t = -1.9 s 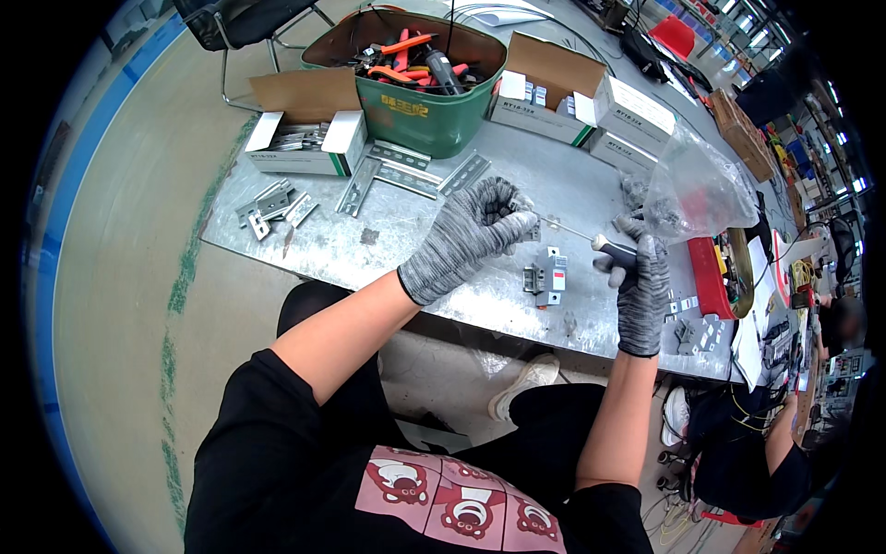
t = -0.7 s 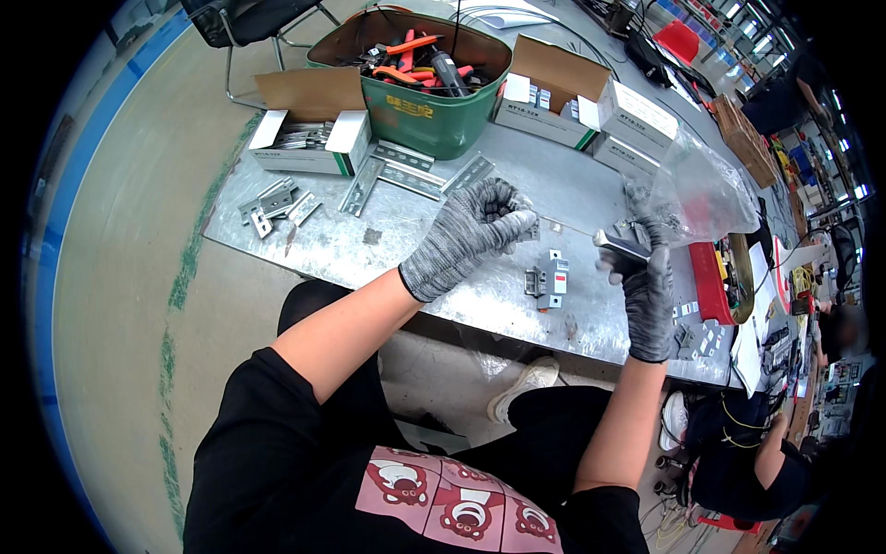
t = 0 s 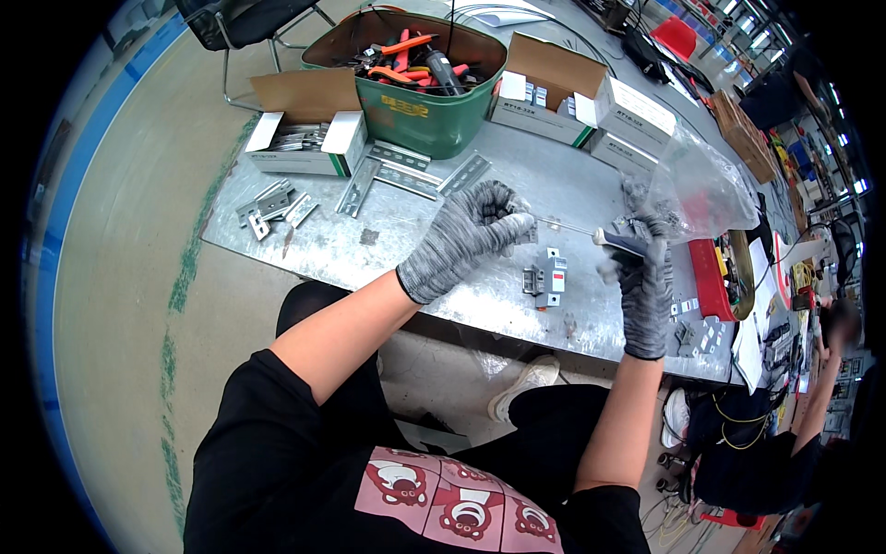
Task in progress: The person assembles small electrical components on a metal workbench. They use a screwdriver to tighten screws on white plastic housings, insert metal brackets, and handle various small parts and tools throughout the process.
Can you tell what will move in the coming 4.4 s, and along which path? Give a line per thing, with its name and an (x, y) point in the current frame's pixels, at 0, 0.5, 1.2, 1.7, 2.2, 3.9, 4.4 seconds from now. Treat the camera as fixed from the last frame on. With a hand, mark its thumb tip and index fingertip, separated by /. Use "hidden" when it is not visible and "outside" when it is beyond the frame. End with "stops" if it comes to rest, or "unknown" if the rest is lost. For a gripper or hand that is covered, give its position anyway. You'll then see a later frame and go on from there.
black-handled screwdriver: (599, 237) (604, 245) (592, 307) (603, 278) (558, 275) hidden (664, 289)
small grey end clamp: (525, 224) (528, 230) (561, 287) hidden hidden hidden hidden
white fuse holder on short metal rail: (551, 277) (551, 277) (551, 277) (551, 277) (550, 278) (551, 289) (549, 297)
left hand: (528, 218)/(525, 219) (533, 229)/(529, 227) (563, 273)/(563, 261) (527, 285)/(530, 245) (523, 294)/(523, 261) (523, 291)/(547, 253) (523, 312)/(539, 285)
right hand: (653, 245)/(644, 206) (663, 252)/(657, 216) (548, 317)/(564, 259) (580, 286)/(590, 252) (541, 290)/(545, 259) (546, 290)/(547, 281) (683, 297)/(697, 267)

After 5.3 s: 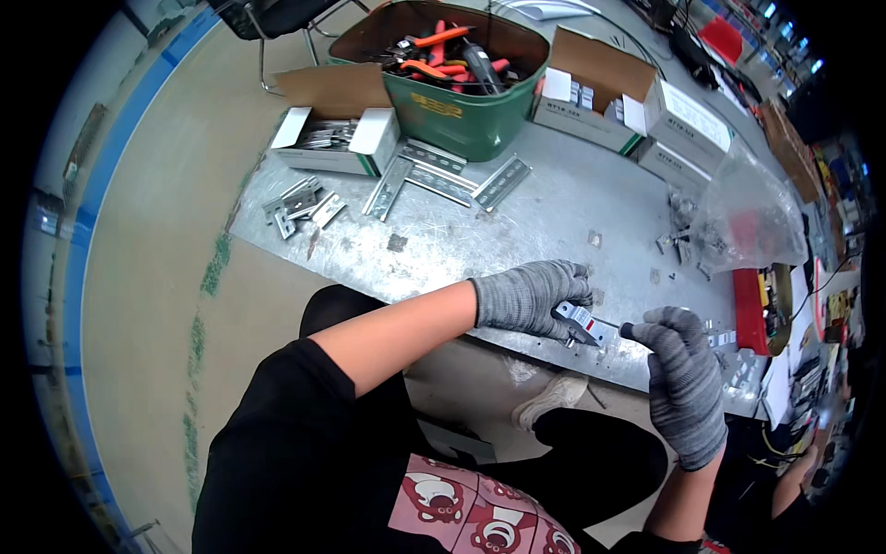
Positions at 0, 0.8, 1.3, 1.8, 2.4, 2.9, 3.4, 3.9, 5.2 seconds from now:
black-handled screwdriver: (627, 331) (643, 324) (632, 321) (635, 320) (634, 319) (638, 321) (637, 321) stops
left hand: (569, 339)/(586, 306) (572, 335)/(603, 297) stops
right hand: (652, 345)/(646, 335) (664, 333)/(662, 293) (659, 323)/(662, 277) (647, 333)/(660, 279) (655, 326)/(658, 279) (657, 332)/(660, 276) (656, 331)/(657, 281) (660, 329)/(656, 278) (649, 332)/(642, 309)

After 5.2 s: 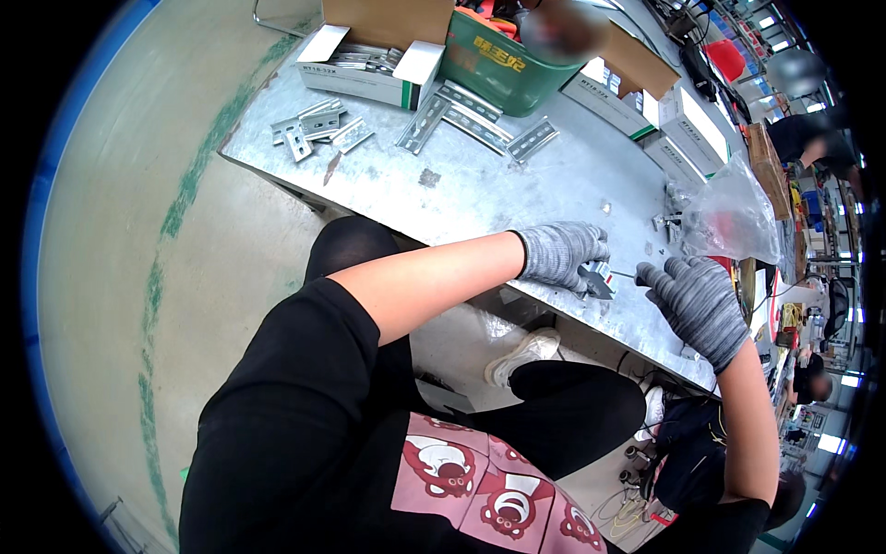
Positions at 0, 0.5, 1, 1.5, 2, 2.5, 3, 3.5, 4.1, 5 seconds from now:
black-handled screwdriver: (640, 280) (635, 277) (638, 284) (652, 306) (638, 294) (627, 285) (623, 285) hidden hidden (621, 278)
white fuse holder on short metal rail: (598, 280) (598, 280) (596, 281) (593, 277) (587, 270) (578, 263) (575, 265) (576, 264) (579, 271) (574, 265)
left hand: (581, 290)/(605, 260) (580, 290)/(603, 258) (579, 291)/(600, 254) (578, 288)/(599, 251) (582, 287)/(598, 257) (566, 283)/(579, 252) (564, 277)/(580, 245) (567, 287)/(581, 253) (568, 281)/(585, 255) (563, 281)/(577, 251)
right hand: (656, 291)/(650, 271) (644, 275)/(645, 273) (653, 286)/(654, 282) (667, 321)/(670, 308) (646, 320)/(647, 292) (626, 310)/(637, 265) (628, 301)/(636, 260) (619, 298)/(633, 262) (625, 293)/(631, 258) (623, 291)/(634, 253)

